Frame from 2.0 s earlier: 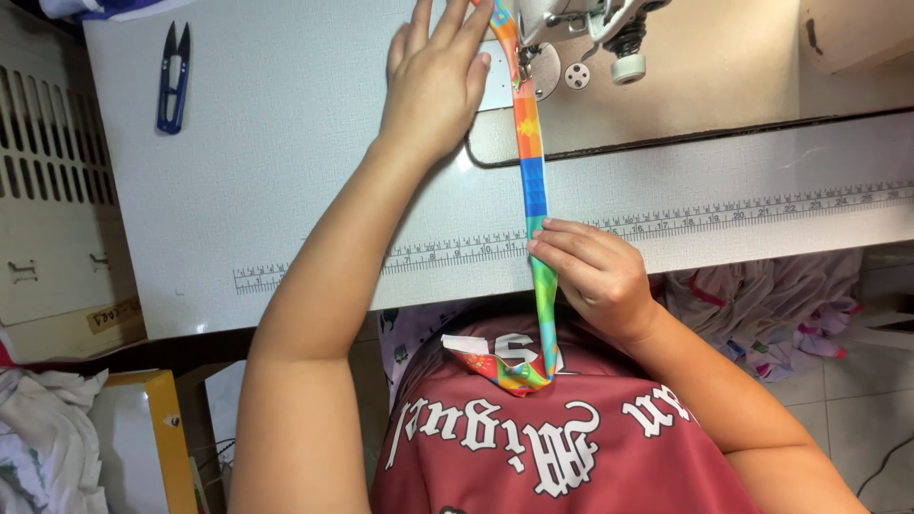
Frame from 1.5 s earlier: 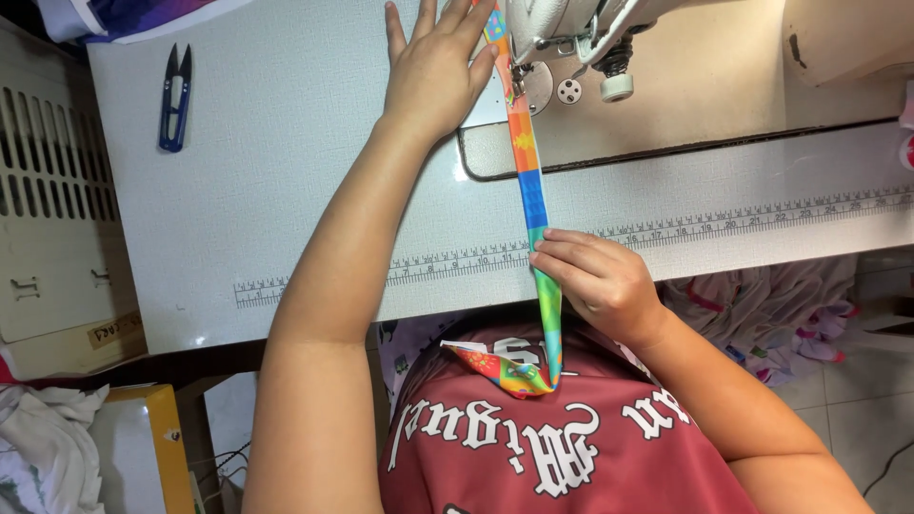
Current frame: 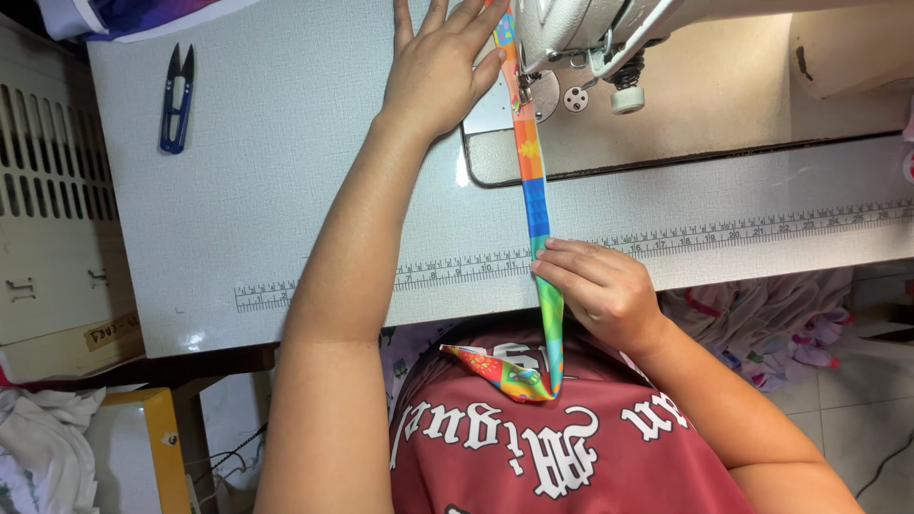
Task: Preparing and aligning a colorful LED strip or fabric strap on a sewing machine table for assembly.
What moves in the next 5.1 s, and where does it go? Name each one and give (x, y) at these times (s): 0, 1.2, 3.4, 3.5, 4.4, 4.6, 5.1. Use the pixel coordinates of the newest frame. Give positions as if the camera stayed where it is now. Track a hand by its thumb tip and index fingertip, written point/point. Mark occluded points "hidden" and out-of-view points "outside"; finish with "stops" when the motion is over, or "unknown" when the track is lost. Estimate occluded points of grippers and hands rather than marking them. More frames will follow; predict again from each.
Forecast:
colorful patterned fabric strap: (537, 211) (537, 211) (516, 167) (520, 169) (521, 163) (519, 166) (528, 172)
right hand: (547, 279)/(536, 268) (547, 279)/(534, 268) (518, 166)/(505, 158) (527, 171)/(510, 156) (527, 168)/(510, 154) (524, 173)/(511, 158) (542, 178)/(527, 164)

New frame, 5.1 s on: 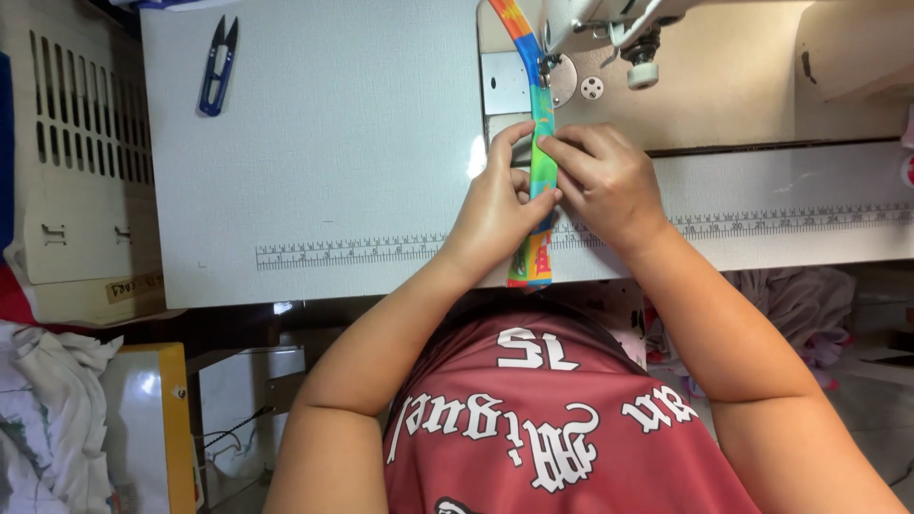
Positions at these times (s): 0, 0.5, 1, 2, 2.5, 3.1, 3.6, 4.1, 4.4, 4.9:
colorful patterned fabric strap: (543, 148) (546, 165) (560, 189) (545, 193) (547, 188) (544, 190) (544, 191) (545, 193) (549, 186) (547, 179)
left hand: (553, 194)/(527, 127) (543, 205)/(527, 150) (551, 268)/(557, 239) (558, 287)/(571, 274) (559, 323)/(577, 315) (565, 332)/(578, 336) (565, 334)/(590, 341) (535, 199)/(538, 176) (541, 182)/(545, 139) (525, 50)/(522, 13)
right hand: (556, 155)/(543, 141) (561, 255)/(555, 211) (556, 312)/(553, 296) (572, 253)/(556, 245) (553, 244)/(542, 244) (551, 251)/(542, 249) (552, 254)/(540, 250) (548, 260)/(539, 251) (566, 260)/(548, 249) (565, 264)/(547, 251)

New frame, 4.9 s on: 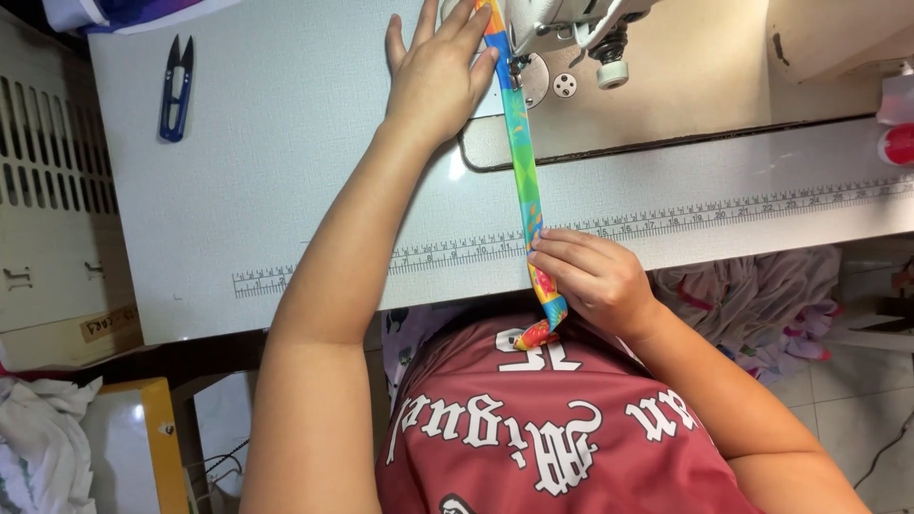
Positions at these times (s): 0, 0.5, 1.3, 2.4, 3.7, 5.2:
colorful patterned fabric strap: (526, 183) (526, 181) (524, 163) (525, 161) (525, 160) (516, 131)
left hand: (493, 51)/(487, 13) (488, 43)/outside (481, 31)/(490, 2) (478, 28)/(482, 21) (480, 27)/(485, 17) unknown
right hand: (549, 271)/(531, 258) (545, 272)/(531, 259) (547, 266)/(529, 256) (551, 268)/(534, 256) (551, 267)/(532, 257) (522, 214)/(509, 211)

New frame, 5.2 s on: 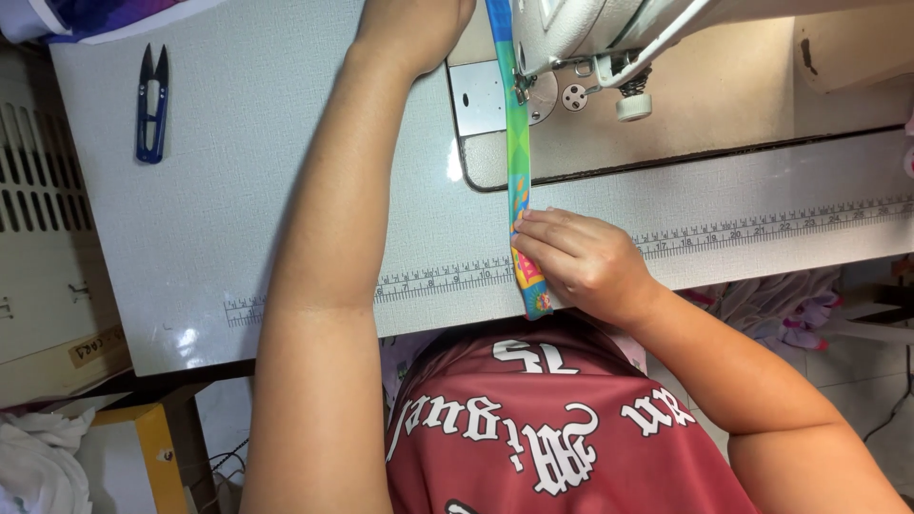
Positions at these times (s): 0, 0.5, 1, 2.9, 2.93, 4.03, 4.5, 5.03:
colorful patterned fabric strap: (518, 160) (523, 156) (520, 153) (490, 158) (490, 158) (516, 189) (518, 211) (524, 216)
right hand: (525, 250)/(511, 243) (532, 224)/(519, 216) (522, 195)/(515, 184) (505, 161)/(488, 158) (504, 162)/(489, 158) (581, 274)/(573, 266) (553, 308)/(564, 272) (539, 319)/(553, 283)

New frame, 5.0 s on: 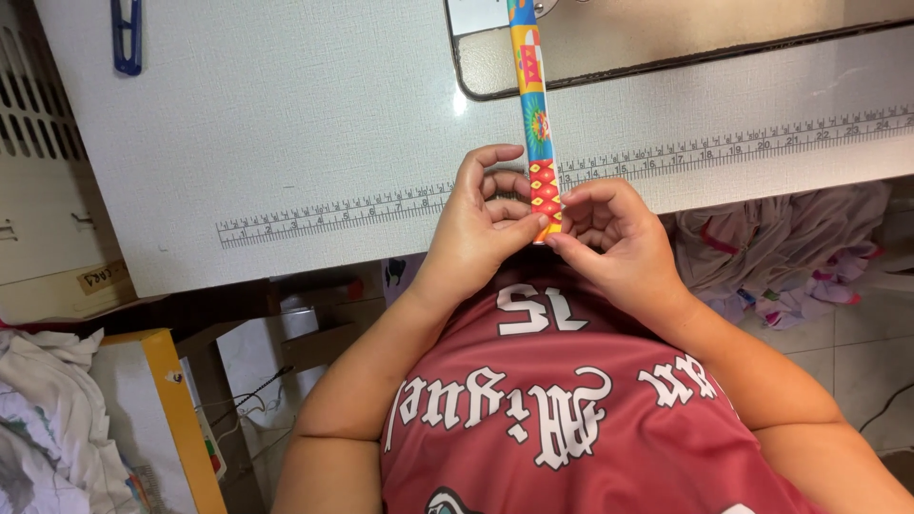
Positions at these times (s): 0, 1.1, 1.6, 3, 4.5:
colorful patterned fabric strap: (536, 120) (539, 111) (540, 106) (530, 84) (536, 82)
left hand: (546, 219)/(519, 151) (551, 224)/(524, 153) (483, 3)/outside outside outside
right hand: (550, 238)/(567, 198) (560, 209)/(542, 213) (567, 220)/(551, 216) (558, 217)/(544, 214) (563, 218)/(551, 213)

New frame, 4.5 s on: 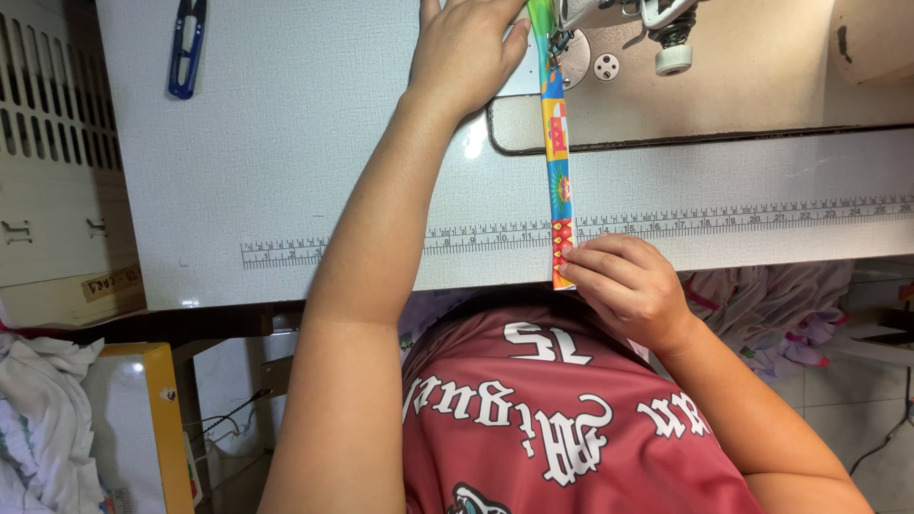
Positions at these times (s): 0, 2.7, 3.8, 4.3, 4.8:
colorful patterned fabric strap: (557, 150) (546, 97) (551, 92) stops
left hand: (522, 23)/(525, 8) (510, 21)/(532, 3) (534, 53)/outside (557, 94)/outside (562, 96)/outside
right hand: (575, 274)/(564, 269) (557, 183)/(551, 174) (564, 170)/(563, 167) (568, 175)/(564, 167) (563, 169)/(561, 159)

